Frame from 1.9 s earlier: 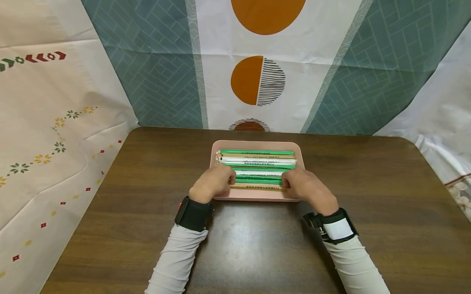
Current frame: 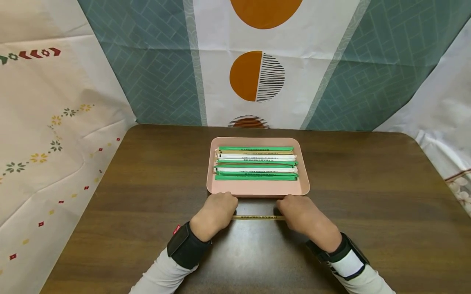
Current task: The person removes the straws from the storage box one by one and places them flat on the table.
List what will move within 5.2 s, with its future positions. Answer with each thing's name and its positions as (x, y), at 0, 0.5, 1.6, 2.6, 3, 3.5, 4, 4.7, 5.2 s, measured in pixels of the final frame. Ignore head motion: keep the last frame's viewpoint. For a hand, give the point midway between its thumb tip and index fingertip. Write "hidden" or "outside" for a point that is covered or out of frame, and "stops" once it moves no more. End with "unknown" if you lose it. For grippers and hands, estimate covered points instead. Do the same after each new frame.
green paper-wrapped straw: (256, 174) (256, 174) (256, 174) (256, 169) (257, 178) (256, 204) (256, 224) stops
left hand: (226, 213) (226, 213) (224, 173) (222, 176) (217, 181) (214, 203) (221, 222) (226, 224) (236, 202)
right hand: (283, 216) (287, 221) (286, 173) (287, 175) (294, 185) (293, 208) (286, 225) (284, 226) (276, 209)

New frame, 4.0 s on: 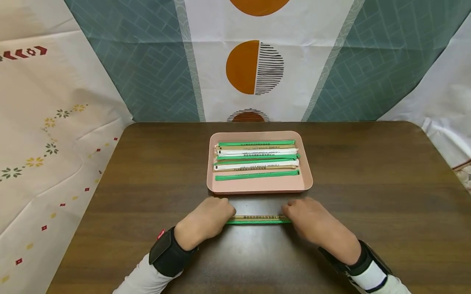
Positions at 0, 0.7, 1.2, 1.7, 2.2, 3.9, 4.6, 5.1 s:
green paper-wrapped straw: (257, 175) (257, 175) (257, 175) (257, 176) (257, 179) (259, 229) (258, 228) (258, 232)
left hand: (222, 221) (227, 224) (237, 201) (233, 177) (224, 180) (226, 230) stops
right hand: (290, 222) (287, 223) (278, 207) (281, 176) (283, 178) (292, 231) (288, 227) (287, 226)

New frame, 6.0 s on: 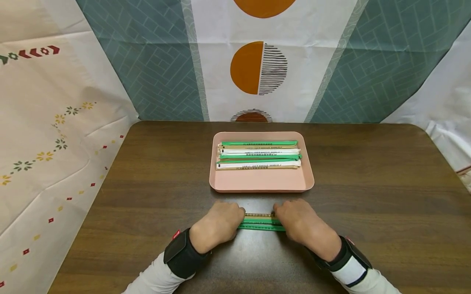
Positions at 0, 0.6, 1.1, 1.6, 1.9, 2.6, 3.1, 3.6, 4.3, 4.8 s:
white paper-wrapped straw: (258, 164) (258, 164) (259, 167) (259, 168) (259, 165) (259, 187) (257, 221) (256, 238) (256, 234) (257, 233)
left hand: (233, 226) (237, 204) (233, 168) (225, 164) (225, 164) (224, 186) (218, 224) (220, 240) (219, 235) (218, 202)
right hand: (284, 225) (283, 212) (285, 170) (285, 171) (286, 170) (295, 191) (286, 225) (283, 241) (286, 238) (297, 214)

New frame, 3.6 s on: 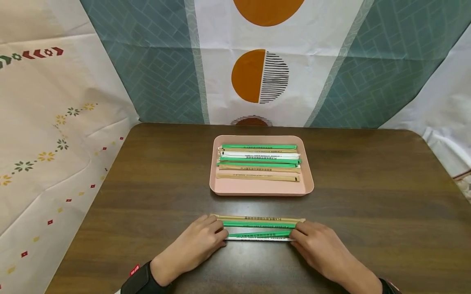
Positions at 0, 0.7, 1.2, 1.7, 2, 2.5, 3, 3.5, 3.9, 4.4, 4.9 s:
tan paper-wrapped straw: (258, 177) (258, 177) (258, 177) (260, 177) (259, 176) (260, 178) (262, 189) (263, 243) (261, 251) (261, 243) (261, 241)
left hand: (222, 241) (222, 236) (221, 201) (223, 175) (226, 175) (224, 176) (216, 192) (215, 246) (216, 253) (217, 246) (218, 239)
right hand: (286, 241) (289, 239) (299, 213) (297, 183) (294, 182) (293, 182) (306, 194) (308, 246) (301, 254) (300, 244) (302, 239)

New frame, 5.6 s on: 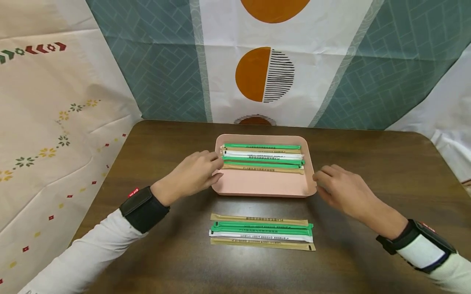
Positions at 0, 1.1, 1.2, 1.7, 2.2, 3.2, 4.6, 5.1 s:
tan paper-wrapped straw: (263, 169) (263, 171) (264, 171) (266, 170) (268, 183) (266, 202) (262, 252) (260, 250)
left hand: (216, 174) (229, 171) (229, 170) (227, 170) (225, 182) (220, 200) (218, 253) (217, 248)
right hand: (316, 186) (292, 176) (294, 175) (303, 175) (306, 186) (308, 210) (299, 259) (299, 255)

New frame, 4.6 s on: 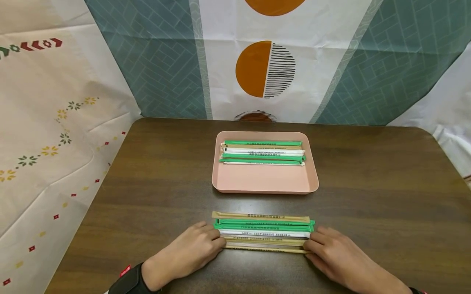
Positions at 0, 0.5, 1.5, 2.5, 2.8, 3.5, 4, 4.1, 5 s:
white paper-wrapped straw: (263, 164) (263, 164) (263, 164) (264, 164) (265, 167) (266, 173) (269, 183) (271, 188) (267, 240)
left hand: (220, 250) (219, 245) (230, 190) (234, 162) (233, 166) (231, 172) (232, 184) (232, 189) (225, 238)
right hand: (302, 255) (302, 251) (306, 198) (291, 168) (290, 169) (296, 175) (305, 186) (307, 191) (303, 249)

